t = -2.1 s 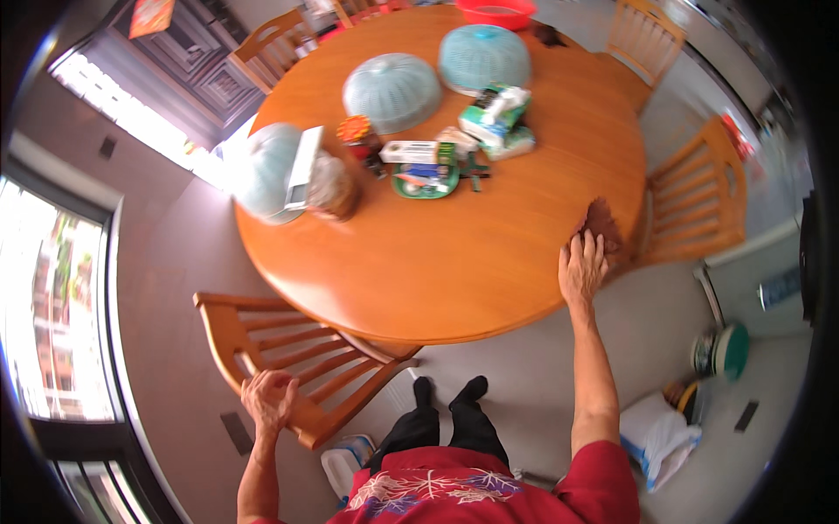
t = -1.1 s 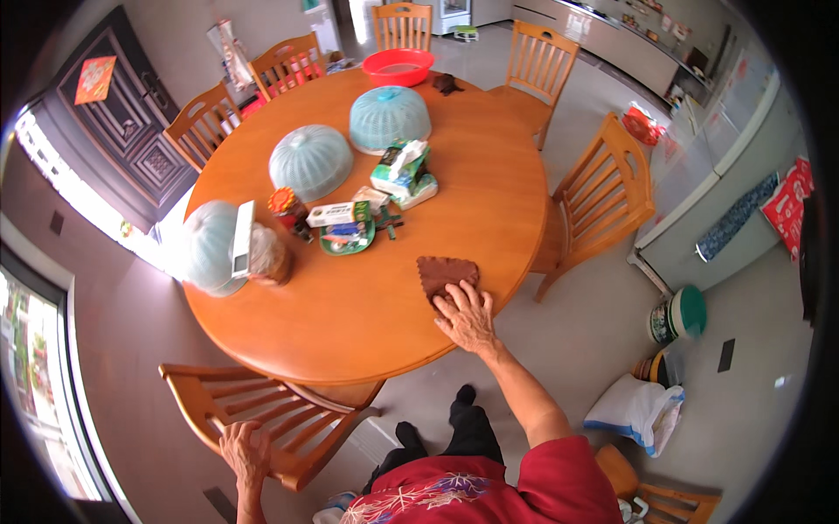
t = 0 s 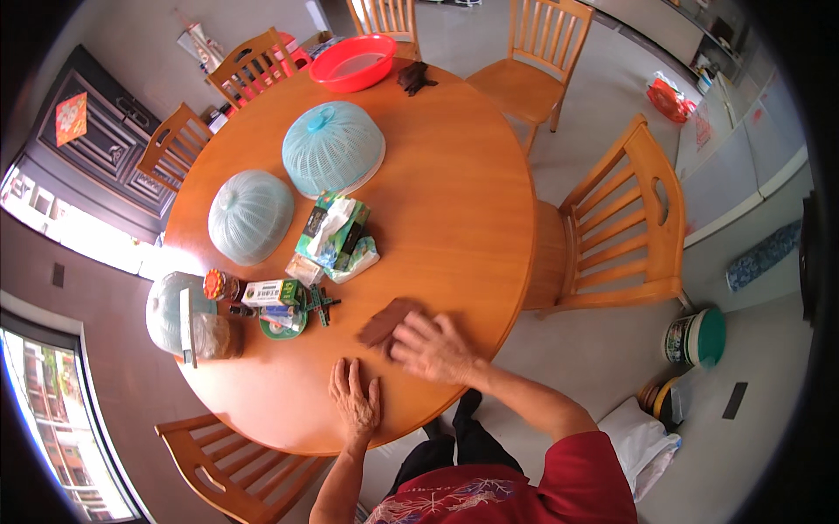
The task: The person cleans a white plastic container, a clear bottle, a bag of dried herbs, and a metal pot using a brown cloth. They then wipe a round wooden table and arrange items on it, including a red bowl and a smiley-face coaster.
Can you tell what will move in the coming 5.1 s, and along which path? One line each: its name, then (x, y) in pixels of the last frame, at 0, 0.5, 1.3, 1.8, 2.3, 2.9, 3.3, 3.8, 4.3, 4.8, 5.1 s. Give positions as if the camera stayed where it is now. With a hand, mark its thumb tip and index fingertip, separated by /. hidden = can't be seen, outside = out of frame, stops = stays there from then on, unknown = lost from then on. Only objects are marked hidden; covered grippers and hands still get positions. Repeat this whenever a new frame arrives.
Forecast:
brown cleaning cloth: (391, 325) (521, 272) (392, 401) (494, 502) outside outside outside (528, 523) (538, 499) (545, 465) (540, 408)
red bowl with heart print: hidden hidden hidden outside outside outside outside outside outside (493, 513) (467, 453)
bunch of green and white food packets: hidden hidden hidden outside outside outside outside outside outside (487, 512) (461, 451)
left hand: (374, 382)/(355, 362) (377, 378)/(355, 360) (350, 419)/(330, 394) (351, 408)/(330, 384) (452, 429)/(473, 438) (567, 442)/(570, 427) (578, 491)/(580, 481) (611, 481)/(611, 475) outside/(568, 522) (528, 522)/(504, 516) (503, 479)/(478, 466)
right hand: (408, 366)/(401, 347) (495, 282)/(513, 265) (400, 426)/(388, 419) (511, 488)/(498, 486) outside outside outside outside (531, 510)/(532, 509) (523, 475)/(524, 474) (510, 411)/(516, 411)

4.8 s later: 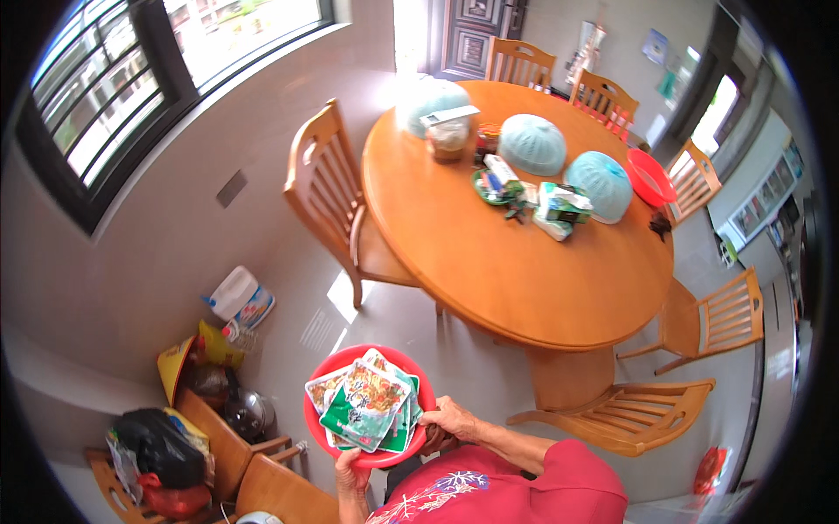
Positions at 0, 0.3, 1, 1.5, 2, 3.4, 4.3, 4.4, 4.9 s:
brown cleaning cloth: (438, 439) (518, 391) (615, 357) (683, 314) hidden hidden (700, 327) (701, 330) (702, 343)
red bowl with heart print: (370, 406) (462, 339) (612, 269) (675, 235) (682, 193) (702, 179) (697, 242) (699, 245) (701, 259)
bunch of green and white food packets: (366, 401) (460, 333) (614, 260) (668, 221) (647, 214) (631, 218) stops
left hand: (357, 450)/(352, 426) (431, 392)/(430, 367) (574, 311)/(571, 305) (653, 264)/(628, 232) (656, 275)/(623, 229) (614, 234)/(619, 233) (578, 203)/(551, 214) (582, 207)/(553, 218) (572, 214)/(570, 164)
right hand: (421, 420)/(420, 423) (508, 364)/(507, 372) (631, 327)/(633, 313) (687, 276)/(690, 261) (692, 241)/(691, 211) (709, 247)/(715, 211) (716, 301)/(724, 285) (717, 304)/(725, 287) (719, 317)/(725, 303)

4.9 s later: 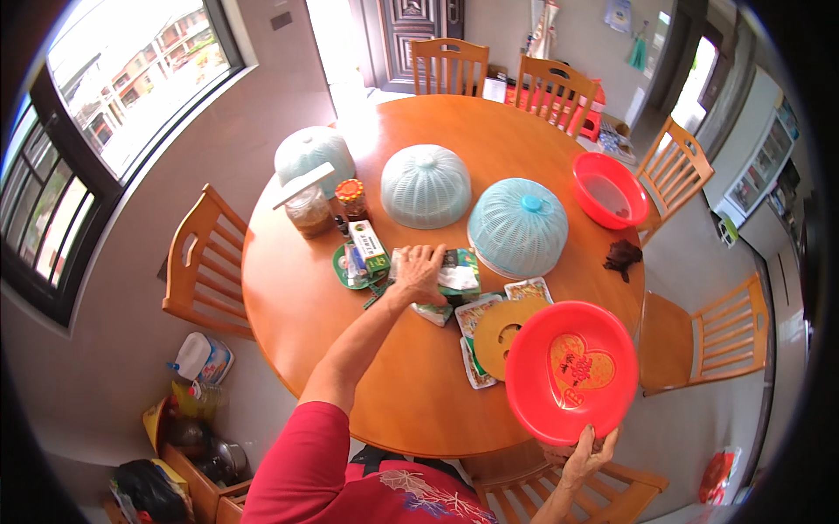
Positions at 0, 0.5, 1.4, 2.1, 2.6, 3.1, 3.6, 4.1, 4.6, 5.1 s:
brown cleaning cloth: (558, 453) (542, 447) (521, 466) (515, 457) (421, 452) (395, 437) (463, 415) (562, 402) (483, 414) (429, 428)
red bowl with heart print: (572, 373) (563, 360) (547, 384) (521, 369) (407, 375) (384, 372) (389, 374) (390, 376) (381, 381) (381, 381)
open green tissue pack: (439, 271) (312, 261) (301, 264) stops
green, white and black tissue pack: (434, 309) (434, 309) (444, 289) (313, 253) (295, 244) stops
left hand: (440, 301)/(441, 245) (328, 286)/(289, 258) (429, 303)/(416, 310) (299, 275)/(298, 278) (273, 257)/(277, 268) (346, 372)/(348, 357) (339, 364)/(345, 354) (330, 386)/(343, 384) (348, 410)/(354, 406) (382, 463)/(386, 461)
right hand: (590, 429)/(608, 411) (579, 421)/(598, 403) (559, 446)/(581, 429) (548, 427)/(562, 408) (445, 419)/(458, 399) (417, 408)/(428, 396) (446, 420)/(460, 409) (552, 396)/(565, 391) (451, 425)/(468, 405) (425, 448)/(417, 433)

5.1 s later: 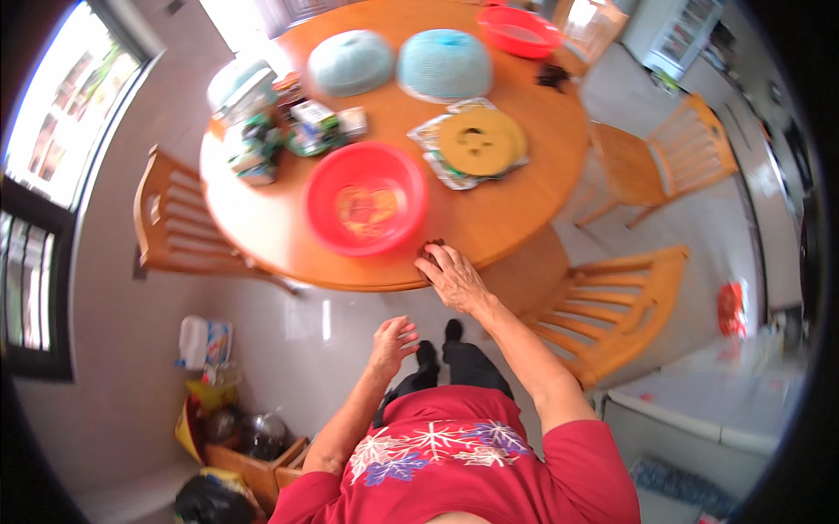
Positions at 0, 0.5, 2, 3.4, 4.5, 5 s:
brown cleaning cloth: (431, 253) hidden (573, 403) (578, 234) (546, 123) (533, 104)
wooden slat-back chair: (593, 308) (593, 308) (467, 358) (430, 368) (461, 325) (461, 325)
left hand: (402, 318)/(406, 319) (495, 353)/(497, 361) (377, 352)/(382, 356) (402, 414)/(371, 414) (441, 360)/(408, 368) (460, 207)/(458, 212)
right hand: (437, 278)/(421, 262) (658, 230)/(660, 223) (603, 375)/(586, 354) (573, 244)/(575, 227) (542, 141)/(541, 122) (531, 115)/(528, 99)

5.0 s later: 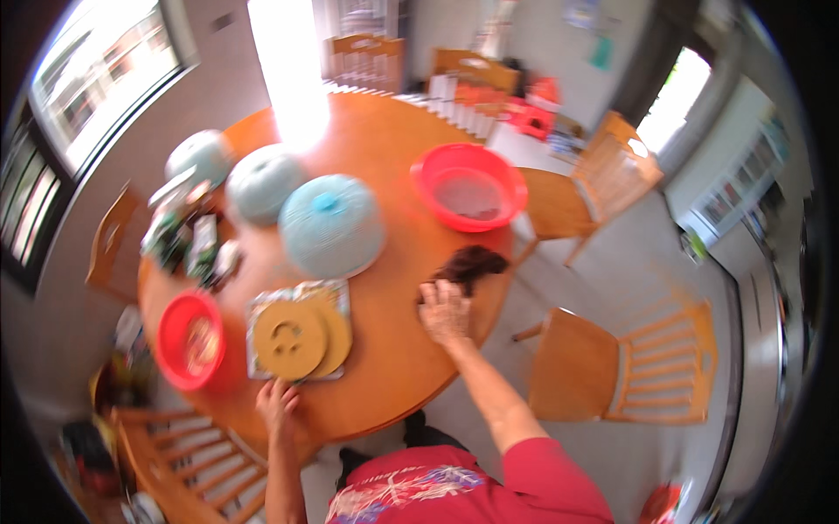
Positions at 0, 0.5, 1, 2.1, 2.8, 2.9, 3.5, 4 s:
brown cleaning cloth: (433, 295) (427, 341) (287, 345) (390, 359) (345, 340) (345, 345) (304, 349) (343, 346)
wooden smiley-face coaster: (333, 335) (333, 335) (333, 335) (333, 335) (360, 343) (360, 347) (356, 357) (330, 372)
left hand: (277, 378)/(280, 379) (289, 365)/(285, 372) (295, 364)/(287, 370) (293, 365)/(285, 371) (315, 363)/(324, 352) (316, 365)/(329, 351) (294, 379)/(317, 361) (288, 379)/(306, 370)
right hand: (423, 307)/(428, 287) (421, 346)/(421, 330) (290, 360)/(275, 345) (387, 355)/(379, 343) (336, 385)/(336, 367) (336, 388)/(335, 367) (305, 384)/(298, 365) (336, 363)/(340, 340)

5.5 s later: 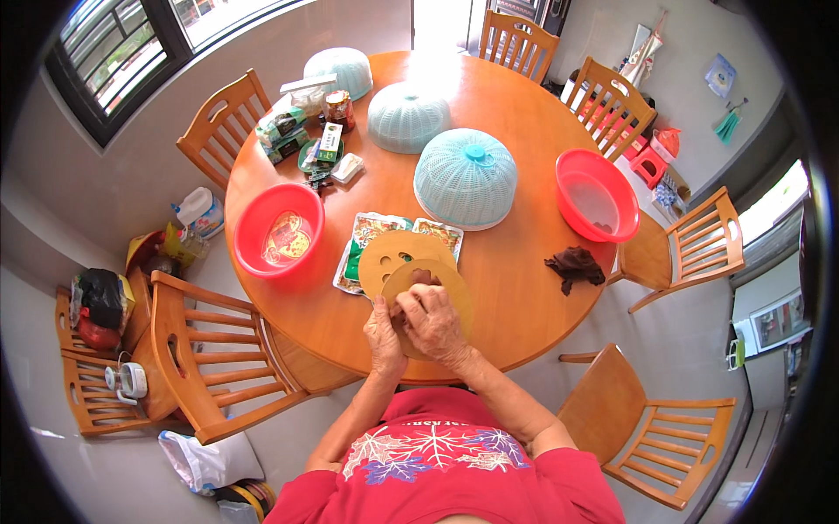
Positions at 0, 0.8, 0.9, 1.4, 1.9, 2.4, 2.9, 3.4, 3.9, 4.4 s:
brown cleaning cloth: (419, 284) (485, 302) (469, 314) (420, 303) (382, 302) (396, 267) (428, 346) (447, 334) (449, 292) (459, 358)
wooden smiley-face coaster: (429, 307) (424, 301) (426, 294) (408, 313) (409, 305) (402, 304) (396, 290) (424, 307) (470, 326) (431, 306)
left hand: (375, 298)/(399, 294) (379, 294)/(373, 289) (390, 299)/(389, 293) (368, 306)/(394, 289) (348, 305)/(393, 287) (374, 305)/(394, 287) (359, 297)/(381, 277) (386, 312)/(408, 292) (417, 326)/(446, 301) (402, 310)/(417, 289)
right hand: (405, 318)/(402, 296) (463, 303)/(469, 290) (442, 314)/(452, 295) (416, 307)/(424, 280) (377, 323)/(368, 298) (394, 273)/(397, 242) (429, 338)/(417, 313) (450, 343)/(449, 316) (446, 303)/(443, 280) (467, 371)/(452, 350)

